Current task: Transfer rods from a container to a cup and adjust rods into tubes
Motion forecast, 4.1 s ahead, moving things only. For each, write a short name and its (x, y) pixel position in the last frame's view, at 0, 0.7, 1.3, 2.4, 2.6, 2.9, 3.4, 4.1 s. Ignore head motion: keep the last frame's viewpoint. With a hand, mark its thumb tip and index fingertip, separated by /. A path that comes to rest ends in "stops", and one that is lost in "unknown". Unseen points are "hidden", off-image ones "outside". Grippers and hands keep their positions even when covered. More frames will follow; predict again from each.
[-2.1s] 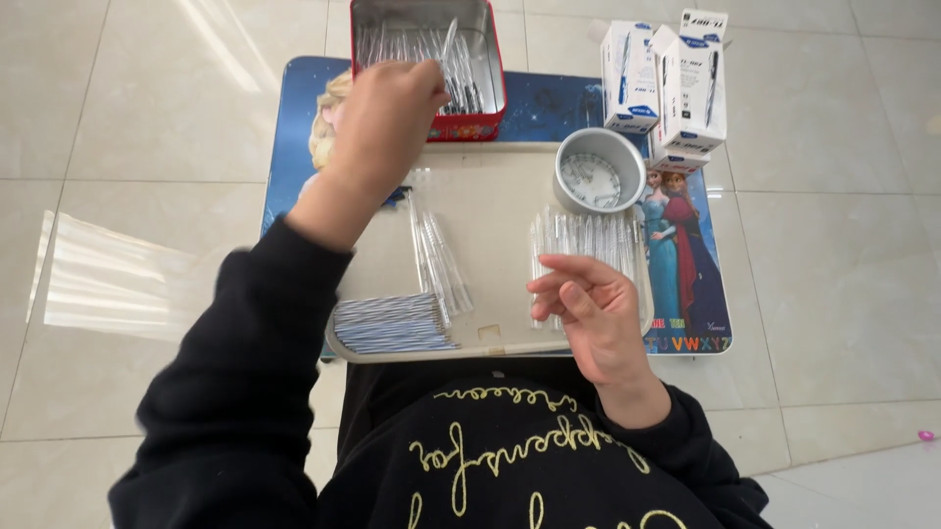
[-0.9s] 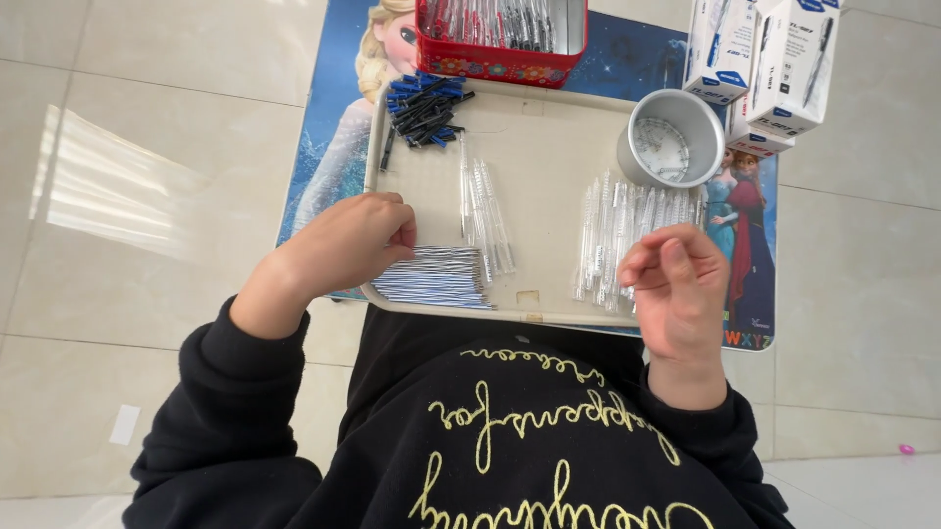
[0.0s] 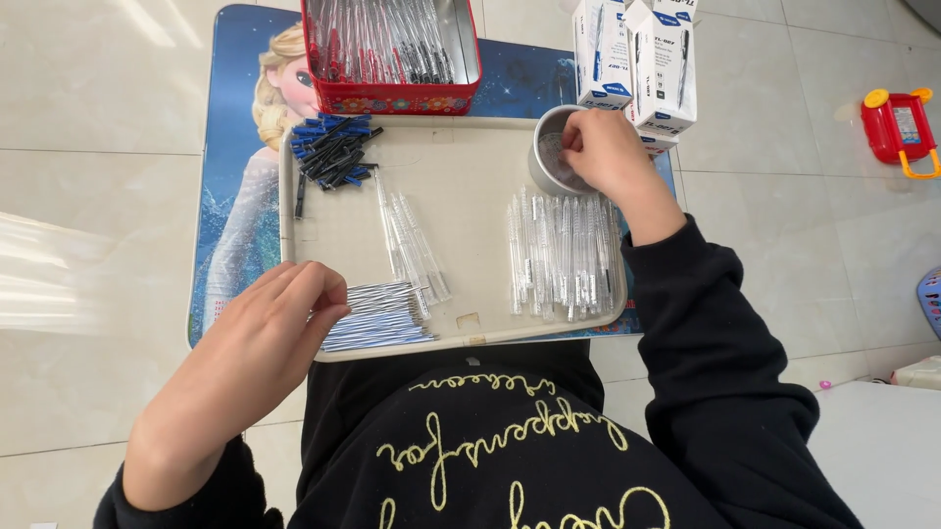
striped ink refill: hidden hidden hidden hidden hidden hidden (428, 295) (460, 288)
small metal spring: hidden hidden hidden hidden (557, 132) (573, 136) (556, 184) (523, 277)
left hand: (337, 307)/(326, 316) (342, 313)/(323, 324) (356, 316)/(338, 329) (354, 322)/(341, 331) (354, 322)/(338, 332) (355, 323)/(340, 333) (408, 310)/(426, 293) (431, 298)/(447, 282)
right hand: (570, 155)/(566, 153) (573, 158)/(564, 151) (571, 146)/(561, 149) (563, 154)/(563, 156) (568, 134)/(577, 150) (571, 124)/(573, 153) (571, 196)/(574, 173) (528, 279)/(536, 254)

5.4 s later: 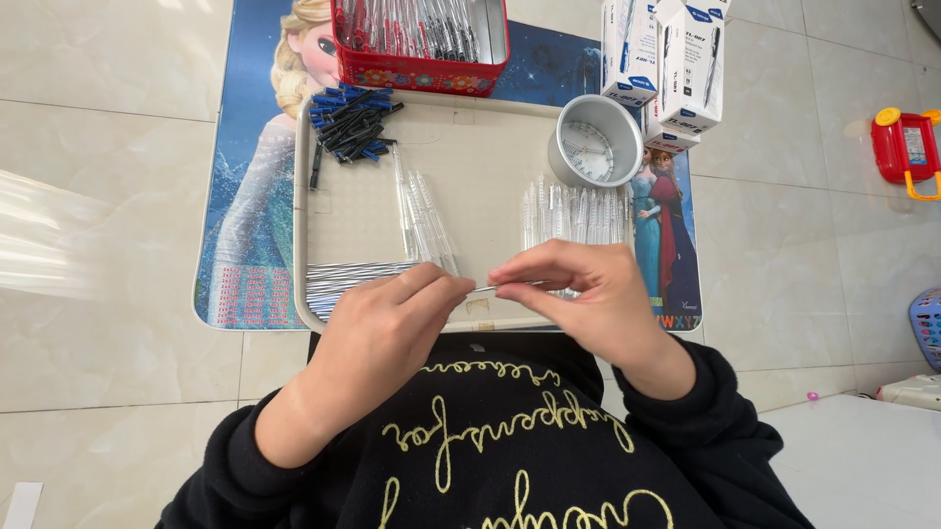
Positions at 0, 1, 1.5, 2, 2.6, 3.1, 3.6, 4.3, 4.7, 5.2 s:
striped ink refill: (479, 289) (432, 268) (495, 293) (500, 299) (504, 292) (507, 291) (504, 287) hidden hidden hidden
clear pen barrel: hidden (525, 171) (604, 248) (629, 244) (646, 188) (642, 213) (634, 236) (574, 239) (583, 247) (563, 262)
black pen clicker: (315, 166) (315, 166) (315, 166) (315, 166) (315, 166) (315, 166) (315, 166) (315, 166) (319, 168) (398, 256)
left hand: (452, 294)/(466, 288) (399, 287)/(417, 283) (472, 313)/(486, 304) (482, 312)/(498, 305) (485, 313)/(500, 300) (486, 311)/(491, 305) (483, 297)/(496, 288) (342, 210)/(332, 201) (324, 188)/(308, 173) (409, 258)/(413, 247)
right hand: (496, 293)/(495, 276) (530, 239)/(507, 219) (511, 280)/(493, 276) (531, 269)/(511, 274) (634, 212)/(596, 223) (644, 217)/(614, 224) (610, 245)/(578, 251) (599, 225)/(572, 228) (594, 236)/(577, 236) (544, 268)/(524, 254)

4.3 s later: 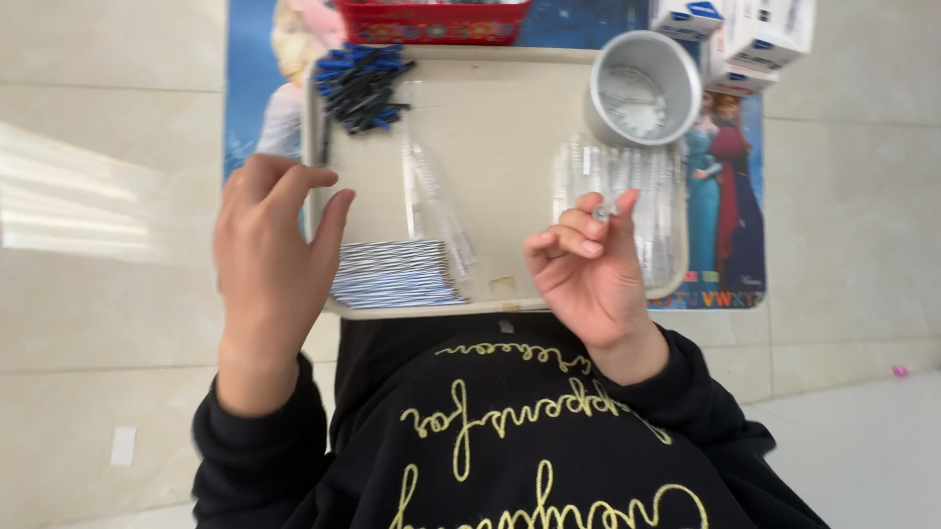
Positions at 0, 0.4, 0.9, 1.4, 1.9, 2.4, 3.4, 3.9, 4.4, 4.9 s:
clear pen barrel: (601, 215) (612, 223) (584, 245) (584, 256) (578, 250) (584, 264) (591, 268) (584, 249) (586, 242) (622, 224)
black pen clicker: (324, 138) (326, 142) (398, 241) (451, 257) (475, 264) (466, 277) (500, 273) (506, 268) (503, 260) (536, 275)
left hand: (340, 191)/(328, 181) (330, 163)/(311, 149) (403, 247)/(406, 235) (428, 258)/(438, 255) (448, 266)/(460, 263) (489, 288)/(483, 237) (480, 281)/(480, 275) (494, 279)/(484, 279) (485, 269)/(479, 268) (518, 299)/(514, 291)
right hand: (632, 197)/(598, 203) (626, 211)/(606, 210) (560, 253)/(538, 236) (560, 266)/(536, 246) (565, 258)/(540, 243) (551, 276)/(532, 257) (550, 281)/(529, 262) (553, 257)/(535, 252) (553, 246)/(541, 249) (572, 257)/(736, 181)

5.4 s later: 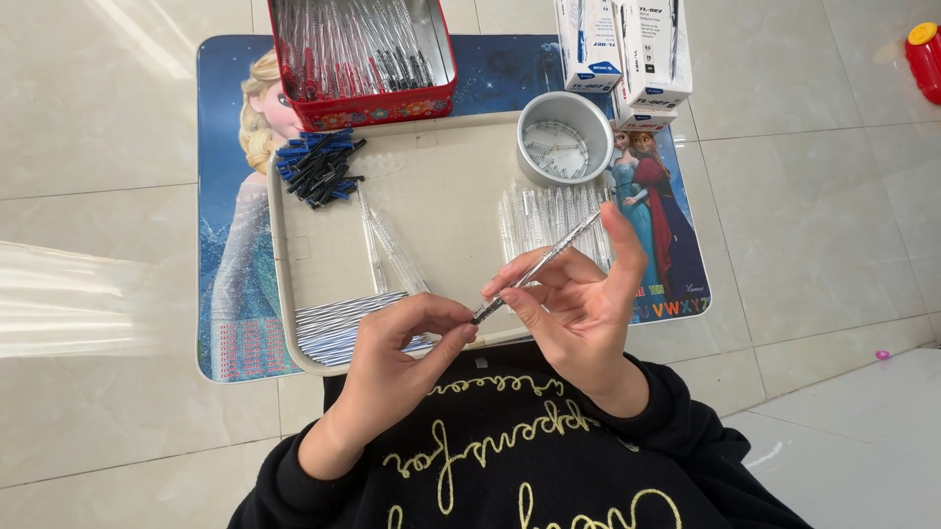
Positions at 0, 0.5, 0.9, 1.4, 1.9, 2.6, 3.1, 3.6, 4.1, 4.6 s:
clear pen barrel: (545, 259) (544, 250) (534, 247) (537, 248) (491, 262) (364, 32) hidden hidden hidden hidden
black pen clicker: (488, 309) (487, 310) (487, 303) (482, 304) (472, 329) hidden hidden hidden hidden hidden
clear pen barrel: hidden hidden hidden hidden hidden hidden hidden (368, 235) (371, 228) (389, 233)
left hand: (473, 331)/(470, 324) (475, 335)/(472, 321) (470, 333)/(473, 320) (474, 329)/(472, 310) (476, 343)/(481, 320) (382, 65)/(359, 56) (339, 80)/(331, 86) (390, 286)/(362, 275) (377, 279)/(363, 271) (362, 270)/(359, 269)
right hand: (509, 294)/(599, 213) (515, 282)/(593, 180) (515, 269)/(519, 244) (509, 277)/(510, 249) (471, 311)/(469, 281) (526, 271)/(522, 240) (524, 273)/(515, 254) (476, 310)/(464, 295) (475, 318)/(460, 309) (475, 315)/(462, 308)

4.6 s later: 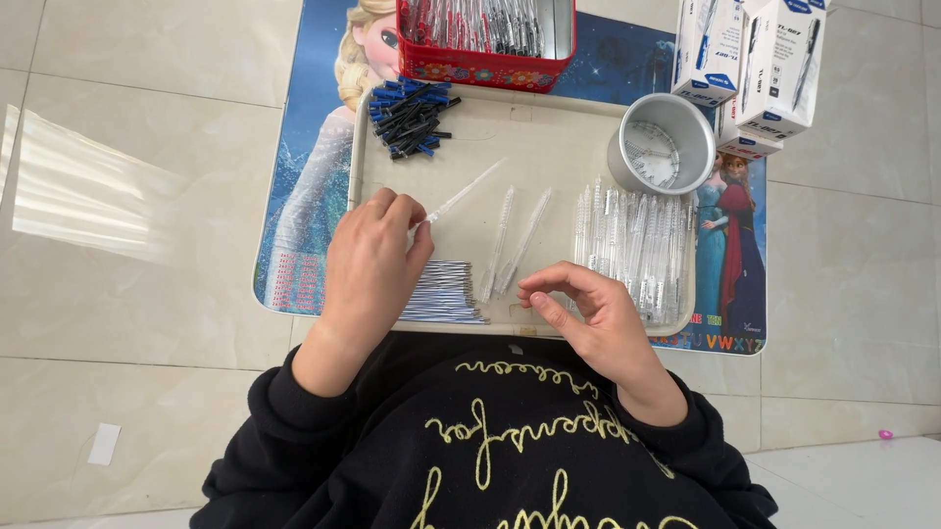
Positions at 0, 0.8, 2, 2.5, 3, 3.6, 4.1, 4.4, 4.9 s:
clear pen barrel: (457, 195) (448, 212) hidden hidden hidden hidden hidden hidden hidden
striped ink refill: hidden hidden hidden hidden (432, 258) (562, 302) (555, 304) (528, 289) (503, 285)
small metal spring: hidden hidden hidden hidden hidden (633, 261) (603, 282) (585, 252) (559, 246)
left hand: (419, 227)/(417, 225) (398, 242)/(396, 230) (390, 277)/(388, 263) (386, 268)/(380, 271) (407, 273)/(406, 268) (541, 324)/(539, 312) (539, 319)/(538, 310) (514, 307)/(509, 299) (491, 300)/(485, 295)
right hand: (531, 300)/(518, 289) (541, 290)/(530, 279) (579, 261)/(583, 237) (652, 168)/(648, 157) (646, 162)/(640, 143) (651, 254)/(649, 227) (604, 280)/(610, 259) (588, 241)/(591, 237) (548, 237)/(570, 254)

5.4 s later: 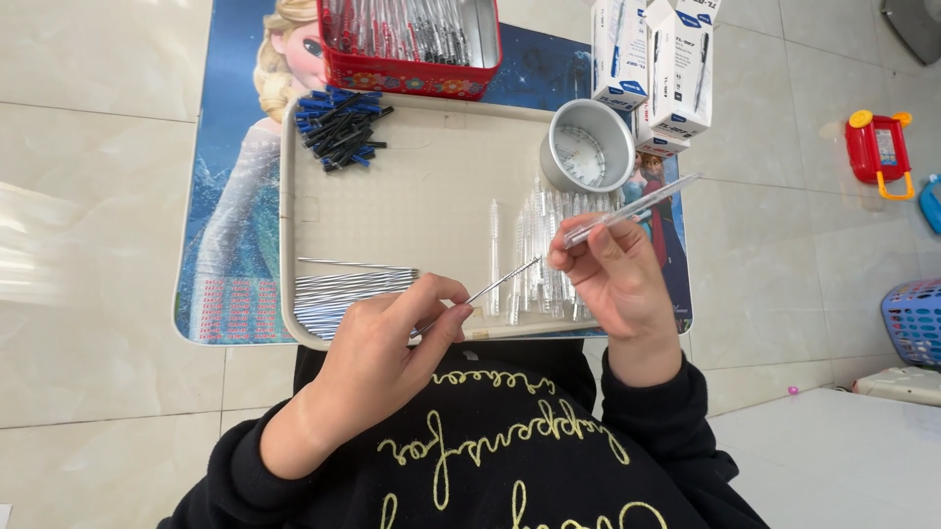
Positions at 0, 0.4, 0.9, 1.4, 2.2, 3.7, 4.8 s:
clear pen barrel: (629, 210) (608, 225) (605, 229) (574, 260) (585, 264) (583, 287) (567, 264)
black pen clicker: hidden hidden hidden hidden (401, 175) (527, 293) (519, 275)
left hand: (455, 312)/(466, 307) (464, 313)/(475, 307) (464, 314)/(476, 308) (493, 300)/(482, 198) (377, 203)/(375, 190) (494, 296)/(506, 303) (505, 290)/(499, 289)
right hand: (591, 230)/(564, 225) (570, 253)/(558, 251) (566, 257)/(554, 253) (601, 264)/(592, 247) (557, 271)/(549, 255) (530, 304)/(519, 285) (539, 307)/(523, 262)

